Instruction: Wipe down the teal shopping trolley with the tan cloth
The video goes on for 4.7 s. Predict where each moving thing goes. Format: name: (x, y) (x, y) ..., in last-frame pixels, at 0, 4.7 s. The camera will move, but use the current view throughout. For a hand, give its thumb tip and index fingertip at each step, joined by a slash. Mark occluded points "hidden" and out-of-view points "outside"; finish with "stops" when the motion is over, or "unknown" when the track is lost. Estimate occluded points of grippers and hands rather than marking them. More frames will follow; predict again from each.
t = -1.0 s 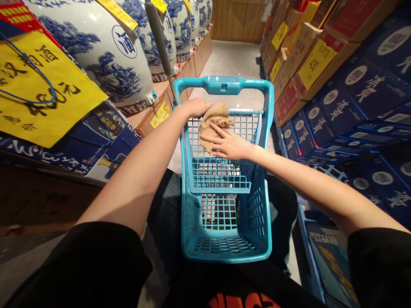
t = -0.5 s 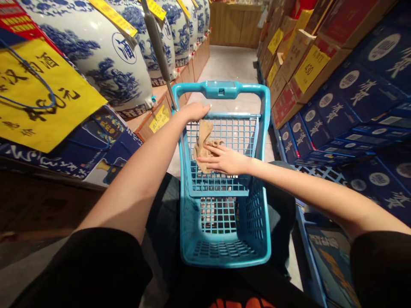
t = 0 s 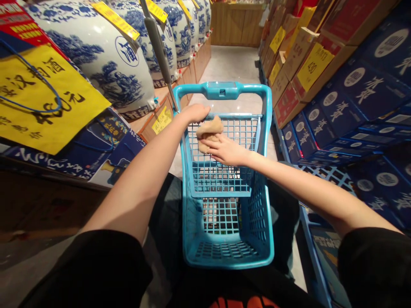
tan cloth: (209, 133) (220, 122)
right hand: (212, 156)/(203, 151) (231, 142)/(219, 133)

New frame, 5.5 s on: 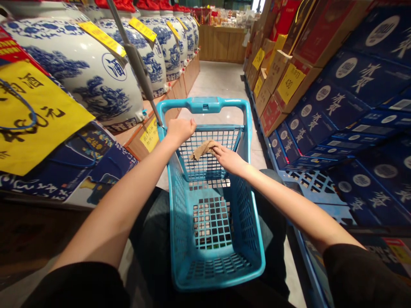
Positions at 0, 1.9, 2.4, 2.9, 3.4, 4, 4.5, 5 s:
tan cloth: (205, 150) (208, 143) (208, 143) (204, 146) (202, 141) (200, 183) (196, 192) (197, 194)
right hand: (220, 158)/(207, 151) (217, 157)/(210, 146) (217, 159)/(210, 146) (216, 163)/(209, 147) (211, 161)/(208, 147) (216, 216)/(203, 186) (217, 216)/(198, 193) (217, 217)/(199, 194)

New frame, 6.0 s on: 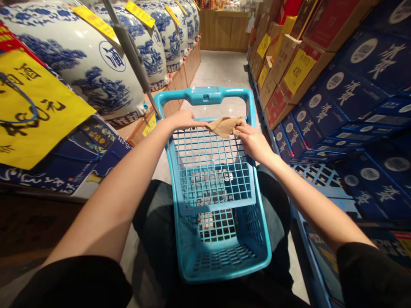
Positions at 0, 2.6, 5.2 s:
tan cloth: (226, 127) (181, 188) (223, 110)
right hand: (243, 142)/(230, 138) (208, 191)/(192, 192) (226, 128)/(215, 116)

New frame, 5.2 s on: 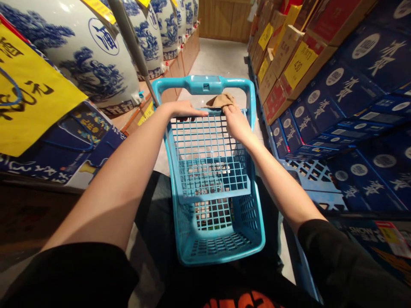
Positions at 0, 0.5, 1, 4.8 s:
tan cloth: (222, 102) (214, 121) (196, 141) (216, 179)
right hand: (224, 120)/(213, 108) (227, 145)/(206, 132) (227, 162)/(202, 156) (242, 185)/(221, 185)

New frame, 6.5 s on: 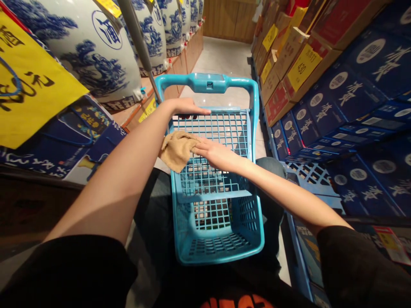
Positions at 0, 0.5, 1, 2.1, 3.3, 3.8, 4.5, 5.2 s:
tan cloth: (178, 150) (180, 169) (201, 169) (173, 139) (193, 153) (210, 159) (195, 180) (194, 180)
right hand: (198, 157)/(182, 156) (201, 170)/(187, 170) (218, 174)/(203, 174) (182, 149)/(170, 150) (211, 153)/(196, 152) (230, 158)/(212, 160) (221, 199)/(209, 185) (221, 198)/(208, 187)

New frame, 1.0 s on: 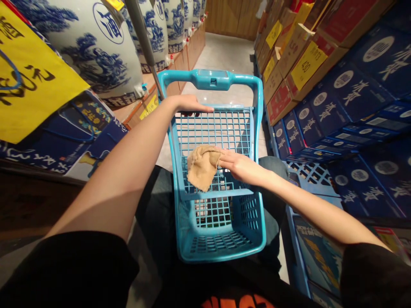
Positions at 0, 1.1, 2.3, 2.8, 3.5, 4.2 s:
tan cloth: (203, 167) (175, 136) (195, 151) (212, 157) (197, 178) (195, 177)
right hand: (219, 172)/(204, 172) (184, 146)/(171, 147) (213, 151)/(197, 150) (232, 156)/(213, 158) (223, 197)/(210, 182) (223, 196)/(209, 185)

